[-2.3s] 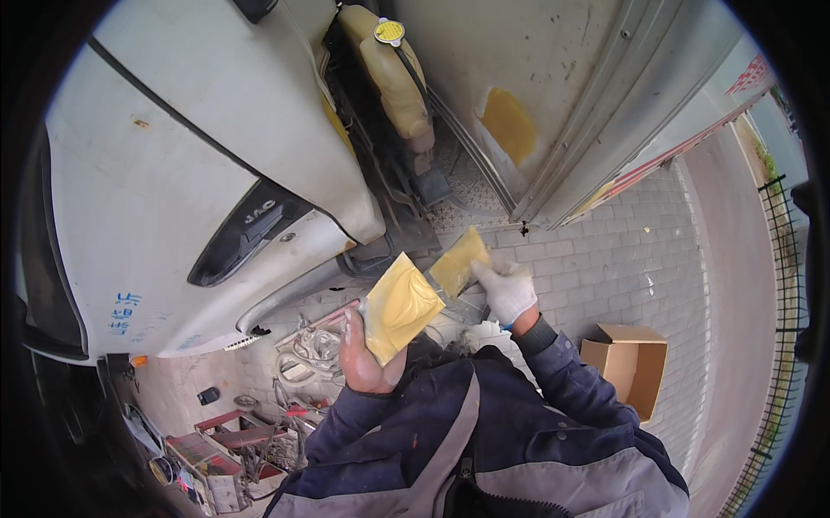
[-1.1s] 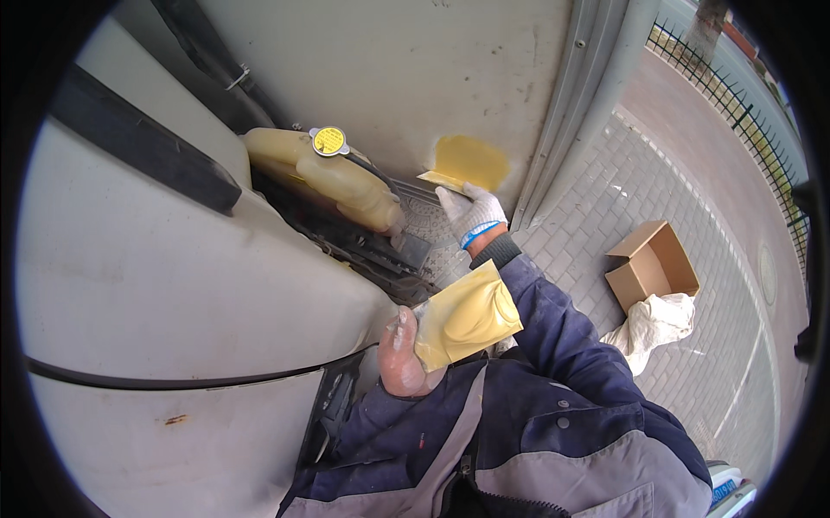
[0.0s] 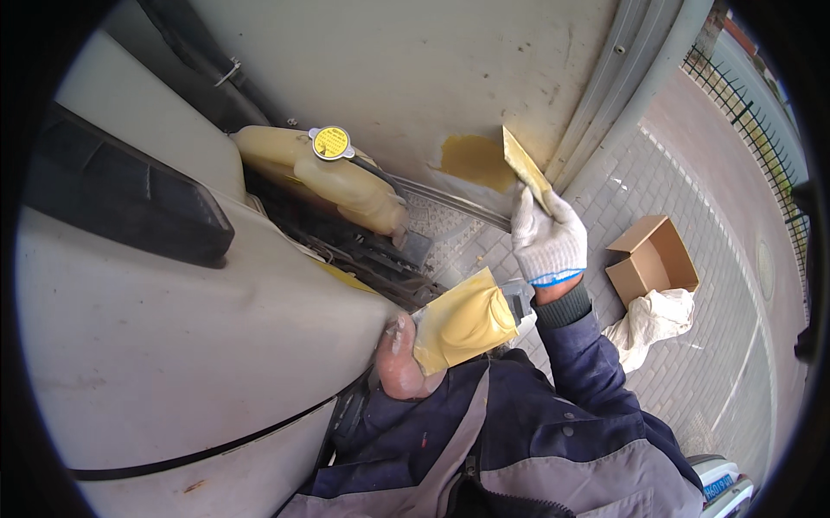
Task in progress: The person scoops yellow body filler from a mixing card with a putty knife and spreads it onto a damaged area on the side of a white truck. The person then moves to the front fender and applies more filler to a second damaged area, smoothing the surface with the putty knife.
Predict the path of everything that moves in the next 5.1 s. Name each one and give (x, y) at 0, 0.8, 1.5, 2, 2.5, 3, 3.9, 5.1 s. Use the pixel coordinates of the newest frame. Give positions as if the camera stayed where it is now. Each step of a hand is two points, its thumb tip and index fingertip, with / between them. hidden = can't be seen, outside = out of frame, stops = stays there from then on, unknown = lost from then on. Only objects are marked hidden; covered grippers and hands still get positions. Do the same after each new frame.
mixing card with a mound of yellow filler: (463, 322) (463, 324) (465, 322) (485, 347) (474, 379) (459, 379) stops
flat yellow-coated putty spreader: (525, 168) (468, 187) (475, 228) (489, 248) (470, 166) (479, 154) (467, 176) (493, 159)
left hand: (391, 315)/(439, 295) (393, 314)/(441, 297) (399, 312)/(438, 299) (416, 332)/(456, 321) (407, 364)/(439, 352) (391, 363)/(437, 356) (395, 370)/(439, 365) (395, 369)/(436, 365)
right hand: (549, 193)/(528, 177) (487, 199)/(475, 190) (501, 220)/(488, 217) (506, 236)/(496, 223) (470, 184)/(465, 167) (468, 168)/(459, 144) (468, 195)/(458, 176) (478, 176)/(470, 159)

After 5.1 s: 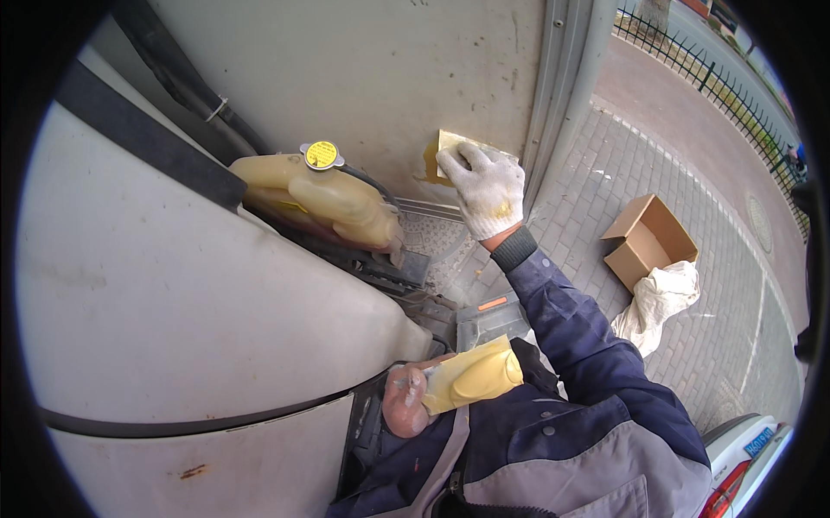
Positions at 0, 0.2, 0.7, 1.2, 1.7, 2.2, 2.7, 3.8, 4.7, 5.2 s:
mixing card with a mound of yellow filler: (472, 376) (471, 377) (472, 377) (470, 369) (466, 329) (467, 352) (465, 384) (448, 374) (458, 394) (494, 439)
flat yellow-coated putty spreader: (472, 155) (473, 162) (468, 197) (481, 247) (507, 276) (495, 285) (446, 257) (424, 195) (441, 272) (485, 368)
left hand: (409, 372)/(450, 364) (413, 372)/(452, 365) (413, 376)/(448, 370) (404, 361)/(443, 351) (411, 342)/(442, 316) (422, 387)/(439, 344) (425, 424)/(437, 377) (388, 397)/(420, 358) (410, 415)/(432, 381) (480, 487)/(471, 450)
right hand: (461, 175)/(450, 159) (464, 181)/(455, 167) (466, 214)/(457, 202) (489, 244)/(484, 227) (520, 302)/(501, 267) (510, 282)/(495, 275) (458, 250)/(445, 247) (431, 198)/(415, 192) (465, 271)/(442, 263) (506, 361)/(482, 356)

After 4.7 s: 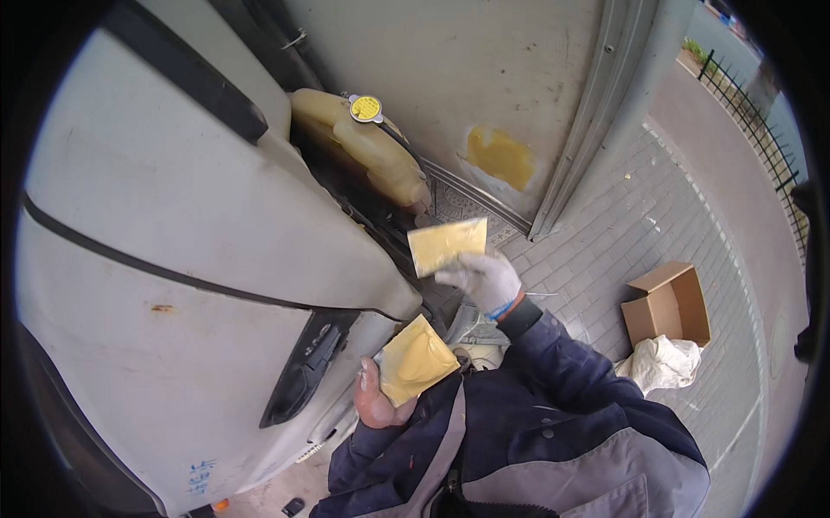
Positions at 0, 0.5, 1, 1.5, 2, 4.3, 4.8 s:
mixing card with a mound of yellow filler: (415, 360) (430, 415) (463, 512) outside outside outside outside
flat yellow-coated putty spreader: (447, 246) (448, 347) (458, 508) outside outside outside outside
left hand: (365, 359)/(399, 339) (398, 452)/(406, 416) outside outside outside outside outside
right hand: (468, 254)/(452, 239) (468, 349)/(450, 336) (475, 508)/(460, 509) outside outside outside outside

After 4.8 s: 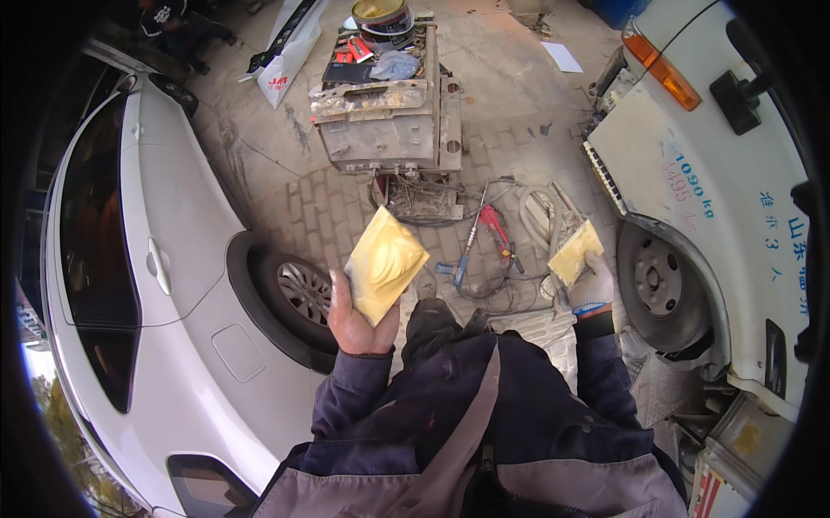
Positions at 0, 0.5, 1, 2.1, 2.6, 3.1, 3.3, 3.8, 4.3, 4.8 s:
mixing card with a mound of yellow filler: (384, 264) (378, 151) (406, 153) (421, 108) (397, 105) (413, 132) (407, 132) (411, 138) (422, 67) (577, 79)
flat yellow-coated putty spreader: (576, 254) (471, 161) (469, 141) (441, 135) (527, 96) (453, 103) (446, 119) (439, 135) (587, 186) (635, 216)
left hand: (329, 271)/(362, 243) (319, 151)/(355, 141) (375, 181)/(352, 138) (389, 128)/(392, 89) (331, 104)/(366, 88) (353, 127)/(390, 114) (345, 127)/(384, 114) (361, 131)/(395, 129) (380, 59)/(408, 54) (569, 38)/(567, 47)
right hand: (589, 253)/(581, 238) (480, 167)/(484, 146) (480, 139)/(476, 118) (449, 148)/(442, 131) (528, 119)/(530, 86) (448, 133)/(454, 93) (450, 145)/(446, 103) (446, 172)/(433, 140) (591, 195)/(593, 178) (646, 225)/(646, 215)

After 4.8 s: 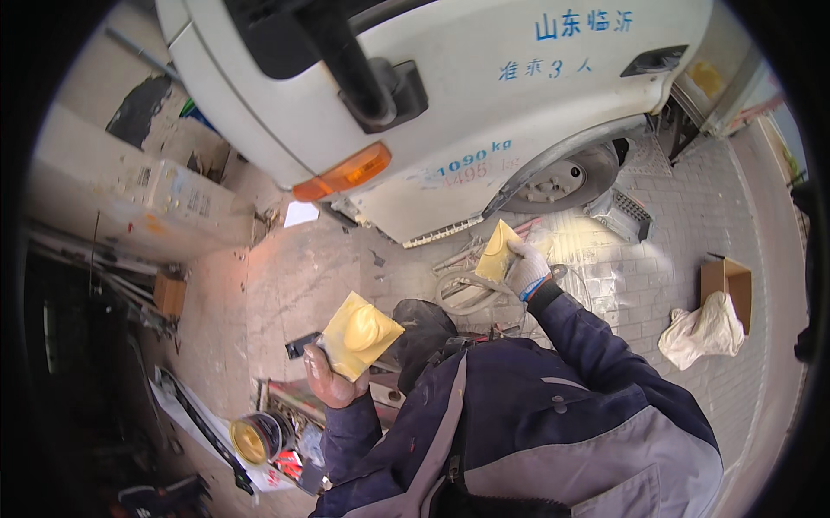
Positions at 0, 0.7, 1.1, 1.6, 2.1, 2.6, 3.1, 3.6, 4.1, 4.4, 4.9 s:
mixing card with a mound of yellow filler: (359, 335) (355, 168) (406, 173) (385, 177) (377, 190) (392, 189) (382, 187) (375, 190) (385, 189) (371, 189) (389, 191)
flat yellow-coated putty spreader: (499, 251) (469, 280) (453, 282) (455, 234) (463, 223) (477, 211) (460, 234) (465, 221) (463, 225) (462, 227) (468, 219)
left hand: (312, 344)/(318, 326) (325, 136)/(357, 140) (387, 141)/(411, 154) (385, 156)/(388, 152) (369, 192)/(382, 149) (383, 197)/(397, 162) (372, 198)/(389, 157) (370, 156)/(376, 156) (383, 190)/(385, 154) (368, 149)/(373, 156) (379, 196)/(392, 161)
right hand: (511, 242)/(498, 233) (484, 285)/(488, 274) (464, 285)/(465, 278) (464, 235)/(461, 231) (467, 222)/(465, 221) (470, 207)/(472, 205) (463, 232)/(463, 232) (464, 220)/(464, 217) (465, 223)/(463, 223) (467, 226)/(465, 223) (472, 217)/(471, 214)

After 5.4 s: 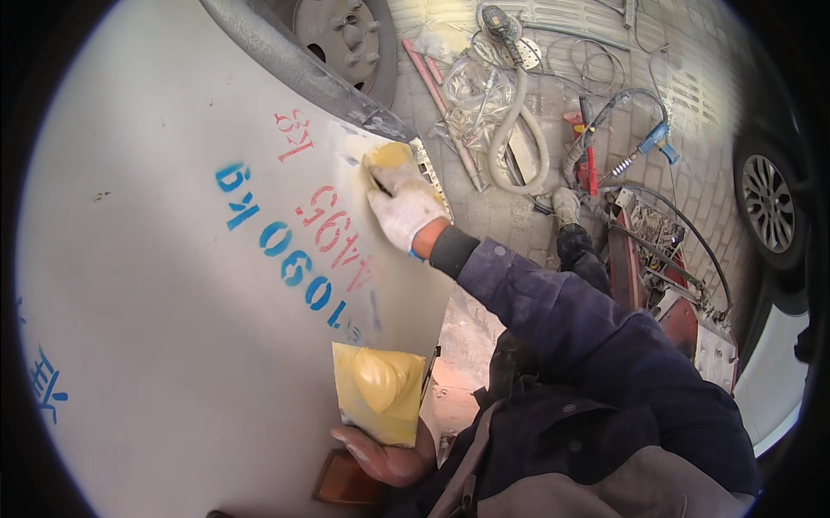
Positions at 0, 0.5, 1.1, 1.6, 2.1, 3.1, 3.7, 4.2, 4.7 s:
mixing card with a mound of yellow filler: (380, 392) (387, 371) (378, 398) (385, 389) (389, 385) (392, 383) (398, 383) (389, 381) (397, 387)
flat yellow-coated putty spreader: (381, 177) (500, 319) (475, 254) (391, 138) (395, 184) (388, 199) (351, 135) (407, 251) (390, 136)
left hand: (352, 427)/(332, 399) (351, 426)/(362, 370) (402, 415)/(331, 442) (384, 416)/(335, 403) (404, 405)/(340, 411) (366, 420)/(355, 388) (397, 411)/(352, 396) (379, 411)/(338, 392) (410, 403)/(346, 415)
right hand: (377, 191)/(373, 171) (520, 347)/(495, 315) (485, 268)/(464, 249) (398, 145)/(388, 133) (396, 197)/(380, 181) (388, 218)/(372, 196) (361, 153)/(348, 132) (416, 254)/(396, 234) (395, 152)/(385, 134)

